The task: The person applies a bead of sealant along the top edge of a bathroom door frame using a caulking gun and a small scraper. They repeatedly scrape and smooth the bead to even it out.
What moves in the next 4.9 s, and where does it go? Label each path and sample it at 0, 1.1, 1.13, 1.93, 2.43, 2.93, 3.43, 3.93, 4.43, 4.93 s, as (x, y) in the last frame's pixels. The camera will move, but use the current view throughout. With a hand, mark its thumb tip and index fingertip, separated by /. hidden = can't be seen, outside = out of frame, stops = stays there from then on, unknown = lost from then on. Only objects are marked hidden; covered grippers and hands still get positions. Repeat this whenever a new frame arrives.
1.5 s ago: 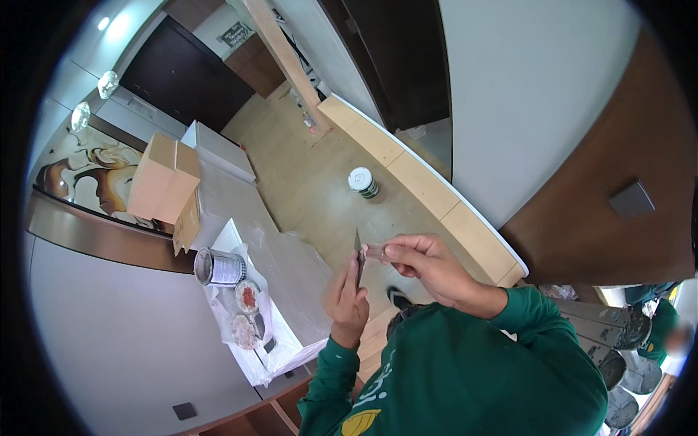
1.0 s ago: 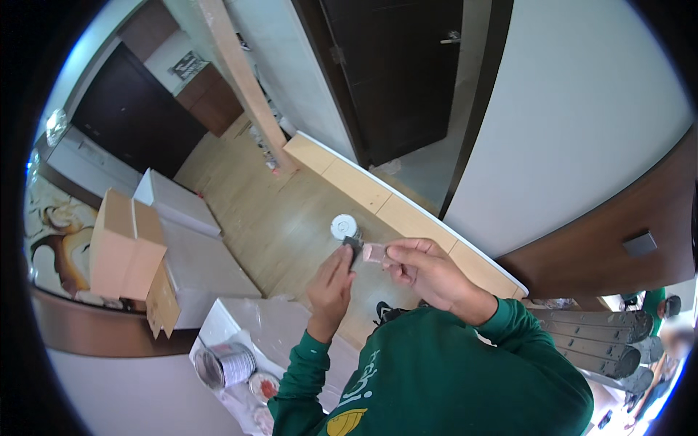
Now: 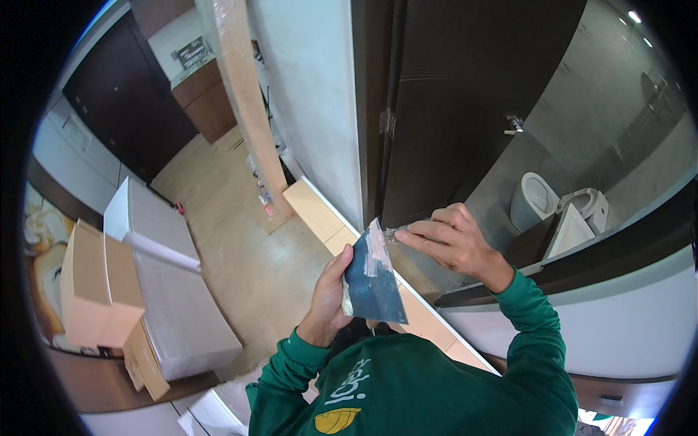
wide blue steel scraper: (372, 279) (344, 26) (347, 22) hidden hidden hidden hidden hidden hidden hidden
small narrow putty knife: (393, 235) (340, 7) (341, 2) hidden hidden hidden hidden hidden hidden hidden
left hand: (342, 246)/(369, 248) (322, 44)/(337, 33) (321, 37)/(338, 28) unknown
right hand: (421, 245)/(400, 234) (355, 2)/(344, 10) outside/(347, 3) unknown

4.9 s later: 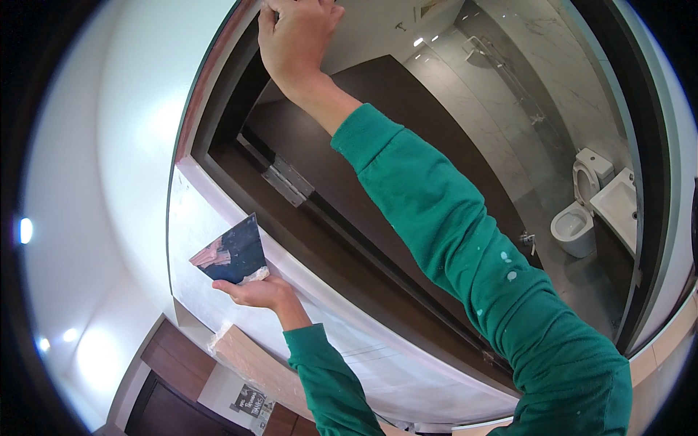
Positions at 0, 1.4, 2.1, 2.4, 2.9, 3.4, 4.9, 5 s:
wide blue steel scraper: (234, 253) (235, 251) (240, 252) (377, 305) (427, 313) (452, 333) (238, 243) (238, 242)
small narrow putty knife: hidden hidden (227, 157) (359, 294) (475, 241) (475, 336) outside outside
left hand: (211, 286)/(214, 263) (213, 286)/(215, 261) (216, 277)/(224, 254) (325, 294)/(344, 276) (377, 335)/(408, 314) (463, 383)/(434, 329) (217, 277)/(230, 254) (216, 275)/(228, 253)
right hand: (269, 2)/outside (255, 23)/(254, 7) (254, 164)/(238, 156) (399, 284)/(369, 289) (503, 257)/(481, 251) (492, 337)/(470, 337) outside outside

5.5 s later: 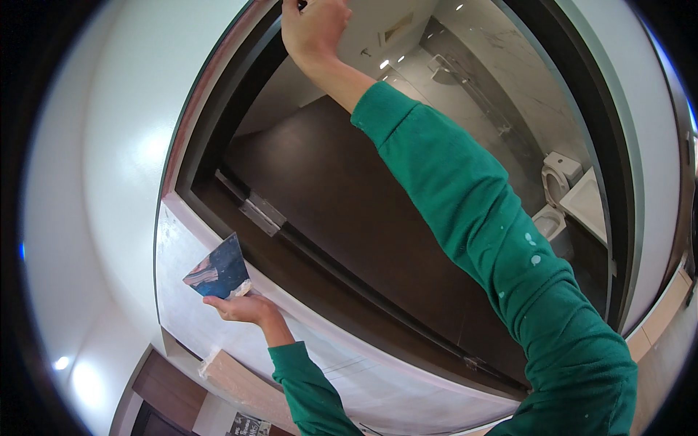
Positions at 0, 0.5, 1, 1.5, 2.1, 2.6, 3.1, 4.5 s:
right hand: outside (263, 8)/outside outside (278, 1)/outside outside (260, 21)/(260, 2) (226, 58)/(225, 43) (287, 14)/outside

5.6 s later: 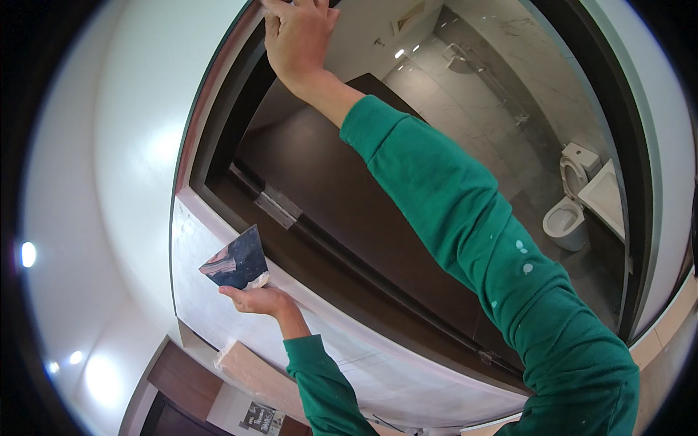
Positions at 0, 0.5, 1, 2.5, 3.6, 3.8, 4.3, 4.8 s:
wide blue steel scraper: (239, 262) (239, 260) (238, 260) (240, 260) (240, 261) (241, 261) (505, 353) (562, 366)
small narrow putty knife: hidden hidden hidden hidden (200, 139) (240, 172) (590, 304) (613, 310)
left hand: (218, 291)/(227, 271) (218, 290)/(230, 271) (218, 290)/(230, 270) (218, 291)/(229, 270) (220, 291)/(230, 267) (223, 291)/(230, 273) (481, 345)/(496, 330) (544, 344)/(563, 334)
right hand: (270, 10)/outside (232, 64)/(226, 55) (210, 111)/(203, 103) (272, 12)/(269, 2) (213, 142)/(206, 139) (263, 182)/(253, 177) (593, 310)/(587, 302) (621, 322)/(617, 308)

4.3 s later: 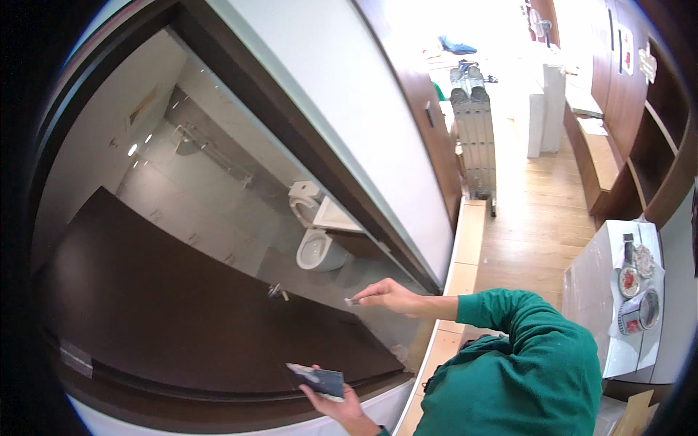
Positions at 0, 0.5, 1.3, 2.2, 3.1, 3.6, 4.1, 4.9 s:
wide blue steel scraper: (321, 381) (368, 357) (371, 378) (370, 387) (341, 405) (348, 393) (355, 384) (345, 347)
small narrow putty knife: (353, 302) (365, 296) (336, 347) (334, 362) (332, 354) (332, 343) (326, 334) (353, 317)
left hand: (297, 391)/(298, 372) (335, 356)/(345, 338) (327, 376)/(344, 359) (322, 386)/(342, 368) (359, 383)/(357, 393) (367, 373)/(365, 384) (372, 363)/(369, 374) (313, 366)/(326, 348)
right hand: (359, 304)/(350, 303) (382, 297)/(366, 293) (354, 338)/(333, 350) (331, 348)/(338, 356) (344, 349)/(337, 347) (342, 338)/(338, 338) (340, 326)/(336, 324) (357, 315)/(356, 313)

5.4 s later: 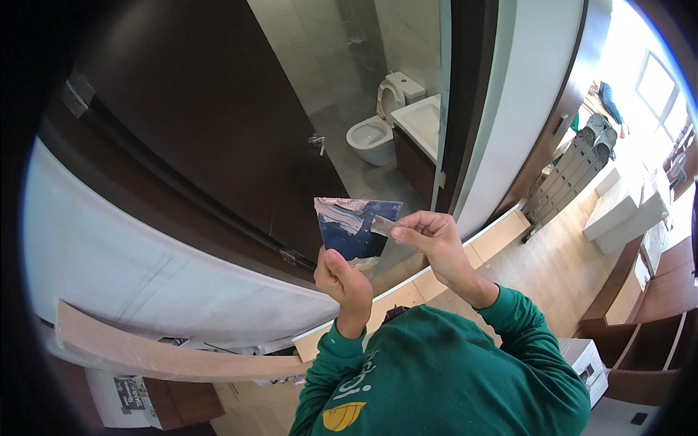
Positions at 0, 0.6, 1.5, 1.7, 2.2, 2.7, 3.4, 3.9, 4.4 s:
wide blue steel scraper: (353, 229) (379, 250) (392, 244) (396, 247) (382, 270) (366, 267) (308, 223) (252, 199) hidden
small narrow putty knife: (385, 227) (378, 237) (403, 225) (404, 223) (404, 227) (393, 208) (340, 236) (329, 158) hidden
left hand: (325, 252)/(347, 250) (368, 258)/(378, 252) (379, 257)/(384, 250) (385, 258)/(386, 250) (345, 235)/(377, 234) (322, 243)/(347, 233) (316, 263)/(301, 229) (242, 237)/(230, 203) unknown
right hand: (395, 231)/(394, 229) (391, 242)/(388, 241) (414, 229)/(411, 228) (415, 227)/(412, 226) (420, 233)/(422, 220) (415, 211)/(409, 201) (362, 226)/(348, 234) (357, 149)/(342, 156) unknown

